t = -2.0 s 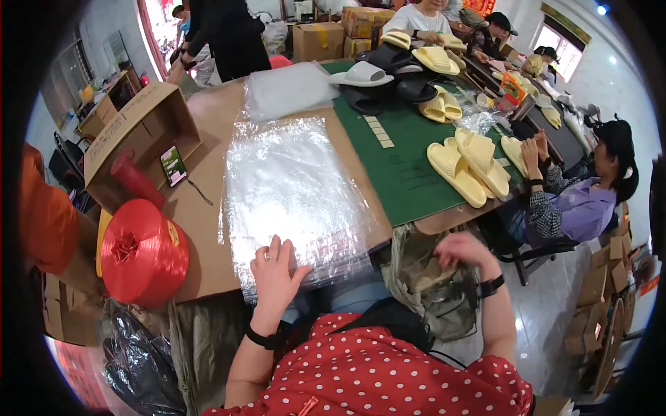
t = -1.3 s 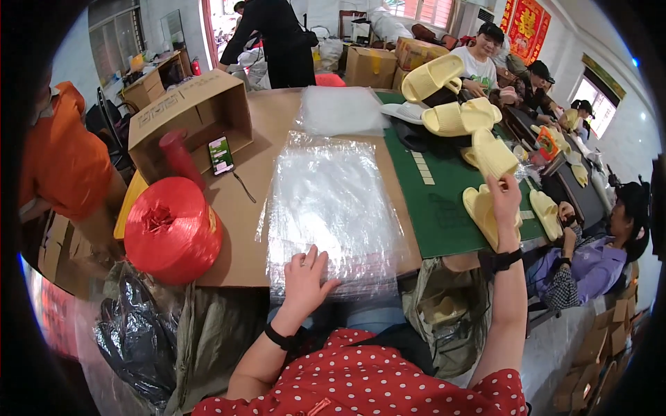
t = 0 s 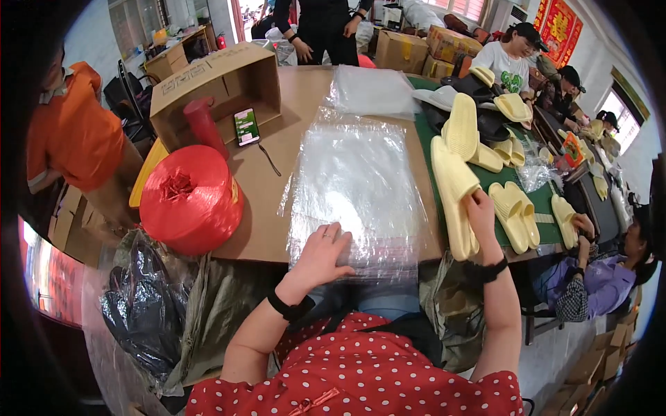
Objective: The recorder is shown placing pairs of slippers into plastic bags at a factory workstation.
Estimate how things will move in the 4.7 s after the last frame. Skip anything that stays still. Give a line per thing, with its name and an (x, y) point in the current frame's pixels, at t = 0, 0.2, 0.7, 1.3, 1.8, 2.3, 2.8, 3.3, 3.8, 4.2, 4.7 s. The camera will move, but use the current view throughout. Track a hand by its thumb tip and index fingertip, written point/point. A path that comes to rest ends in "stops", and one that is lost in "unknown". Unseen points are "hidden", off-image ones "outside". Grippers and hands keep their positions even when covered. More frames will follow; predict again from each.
pair of yellow slippers: (456, 198) (480, 223) (480, 249) (467, 251) (461, 256) (455, 258) (411, 276) (395, 246) (379, 237) (376, 198) (368, 189)
left hand: (351, 272)/(351, 235) (357, 276)/(365, 233) (361, 241)/(363, 234) (365, 245)/(375, 234) (368, 264)/(378, 231) (362, 245)/(364, 234) (356, 238)/(363, 229) (385, 268)/(406, 252) (362, 248)/(382, 232) (372, 272)/(396, 260) (315, 251)/(325, 233)
right hand: (465, 197)/(464, 196) (485, 230)/(479, 221) (488, 251)/(480, 243) (464, 257)/(465, 244) (457, 259)/(460, 244) (452, 262)/(456, 246) (420, 279)/(421, 271) (400, 247)/(402, 243) (382, 242)/(386, 235) (378, 202)/(381, 199) (371, 279)/(370, 262)

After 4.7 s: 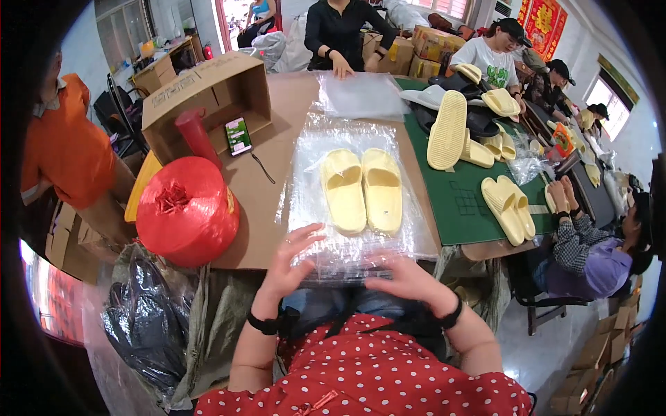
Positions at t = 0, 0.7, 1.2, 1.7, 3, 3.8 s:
pair of yellow slippers: (362, 190) (362, 190) (364, 190) (364, 198) (368, 192) (423, 188)
clear plastic bag: (358, 201) (359, 203) (361, 194) (360, 197) (365, 188) (421, 183)
left hand: (314, 256)/(323, 238) (307, 241)/(306, 245) (303, 231)/(303, 233) (307, 255)/(307, 243) (355, 225)/(336, 209) (396, 272)/(392, 233)
right hand: (371, 281)/(369, 264) (430, 229)/(430, 232) (434, 210)/(431, 210) (428, 238)/(429, 229) (394, 243)/(407, 217) (425, 252)/(442, 219)

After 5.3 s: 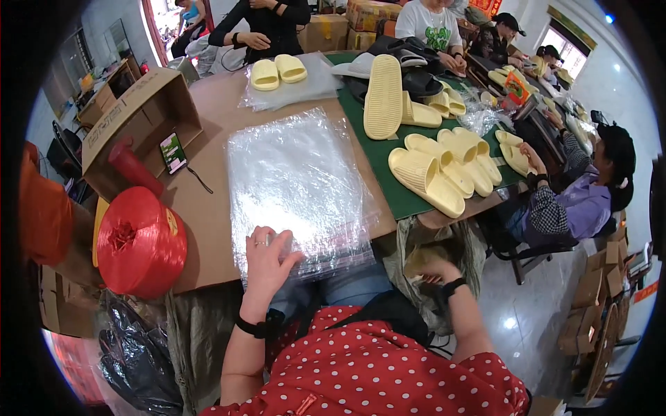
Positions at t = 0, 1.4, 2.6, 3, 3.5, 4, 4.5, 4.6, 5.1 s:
pair of yellow slippers: (430, 175) (414, 207) (344, 271) (316, 222) (299, 173) (287, 181) stops
left hand: (300, 255)/(289, 236) (312, 255)/(305, 246) (311, 234)/(312, 228) (332, 241)/(336, 233) (284, 245)/(285, 238) (270, 257)/(255, 229) (243, 253)/(240, 235) (243, 253)/(241, 237) (253, 272)/(257, 261)
right hand: (419, 275)/(424, 276) (429, 196)/(428, 199) (368, 264)/(380, 262) (332, 213)/(344, 215) (293, 176)/(305, 159) (377, 217)/(387, 204) (391, 234)/(389, 206) (386, 233)/(379, 207) (377, 225)/(371, 225)

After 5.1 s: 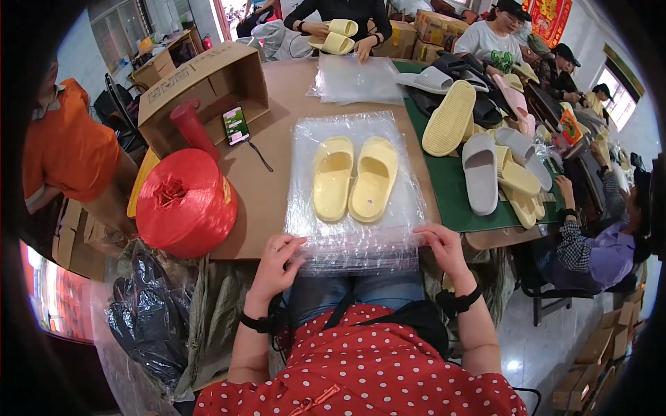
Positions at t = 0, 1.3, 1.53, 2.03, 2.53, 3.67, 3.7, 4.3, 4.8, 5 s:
pair of yellow slippers: (355, 180) (353, 186) (353, 187) (365, 175) (387, 169) (499, 295) (489, 296) (468, 277) (463, 281) (463, 281)
clear plastic bag: (357, 190) (354, 180) (353, 181) (363, 172) (387, 164) (498, 295) (489, 297) (468, 277) (463, 281) (463, 281)
left hand: (296, 257)/(303, 247) (346, 230)/(331, 203) (339, 223)/(300, 204) (339, 223)/(328, 205) (352, 243)/(346, 210) (348, 240)/(334, 209) (348, 240)/(334, 210) (344, 242)/(330, 211) (349, 238)/(334, 209) (352, 240)/(337, 211)
right hand: (424, 235)/(419, 233) (370, 231)/(381, 204) (377, 224)/(394, 201) (381, 226)/(402, 199) (406, 222)/(422, 199) (486, 319)/(502, 314) (478, 321)/(495, 315) (459, 278)/(461, 277) (497, 224)/(495, 231) (483, 195)/(497, 187)

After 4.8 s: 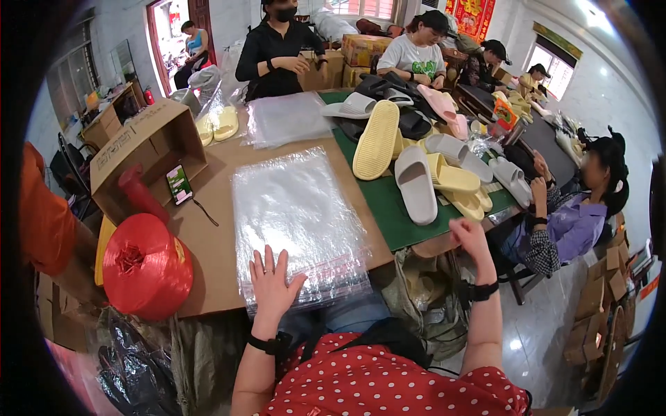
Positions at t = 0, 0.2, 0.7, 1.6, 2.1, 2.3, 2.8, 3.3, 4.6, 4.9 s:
pair of light grey slippers: (416, 185) (414, 184) (443, 133) (304, 233) (305, 226) (306, 228) (396, 235) (342, 303) (292, 216) (291, 225)
left hand: (301, 278)/(280, 254) (303, 278)/(284, 254) (304, 278)/(283, 254) (305, 277)/(284, 254) (305, 277)/(285, 252) (305, 278)/(285, 253) (292, 270)/(288, 272) (297, 260)/(297, 255) (298, 293)/(311, 280) (279, 296)/(281, 276)
right hand: (442, 230)/(443, 236) (422, 206)/(435, 195) (458, 167)/(460, 154) (327, 257)/(329, 237) (307, 226)/(319, 214) (310, 219)/(320, 217) (407, 231)/(400, 230) (369, 299)/(372, 290) (290, 211)/(298, 207) (312, 258)/(313, 227)

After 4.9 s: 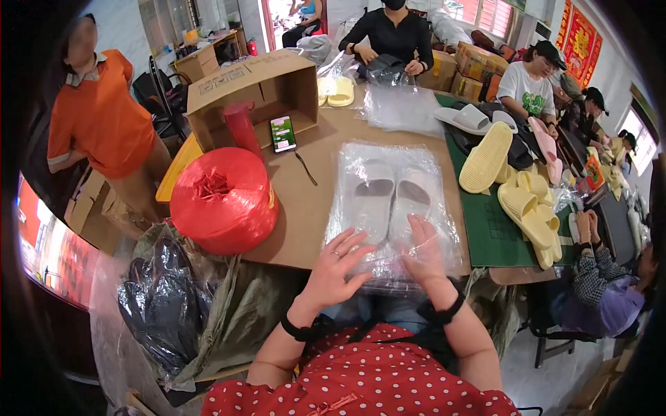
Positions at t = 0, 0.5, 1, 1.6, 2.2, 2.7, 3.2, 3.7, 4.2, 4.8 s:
pair of light grey slippers: (391, 203) (391, 203) (391, 203) (394, 199) (396, 208) (392, 207) (394, 207) (412, 197) (434, 199) (502, 294)
clear plastic bag: (390, 213) (394, 216) (394, 215) (397, 206) (396, 208) (391, 207) (393, 205) (409, 197) (434, 195) (503, 287)
left hand: (360, 269)/(371, 251) (314, 250)/(323, 242) (343, 253)/(342, 257) (338, 235)/(344, 232) (346, 241)/(344, 218) (380, 252)/(368, 221) (374, 238)/(348, 220) (383, 253)/(382, 227) (406, 263)/(395, 234) (380, 258)/(368, 231)
right hand: (399, 244)/(412, 215) (472, 267)/(467, 273) (451, 246)/(449, 251) (468, 227)/(466, 225) (451, 245)/(452, 227) (405, 259)/(426, 230) (411, 255)/(427, 230) (432, 250)/(458, 226) (430, 259)/(454, 234) (529, 323)/(520, 300)

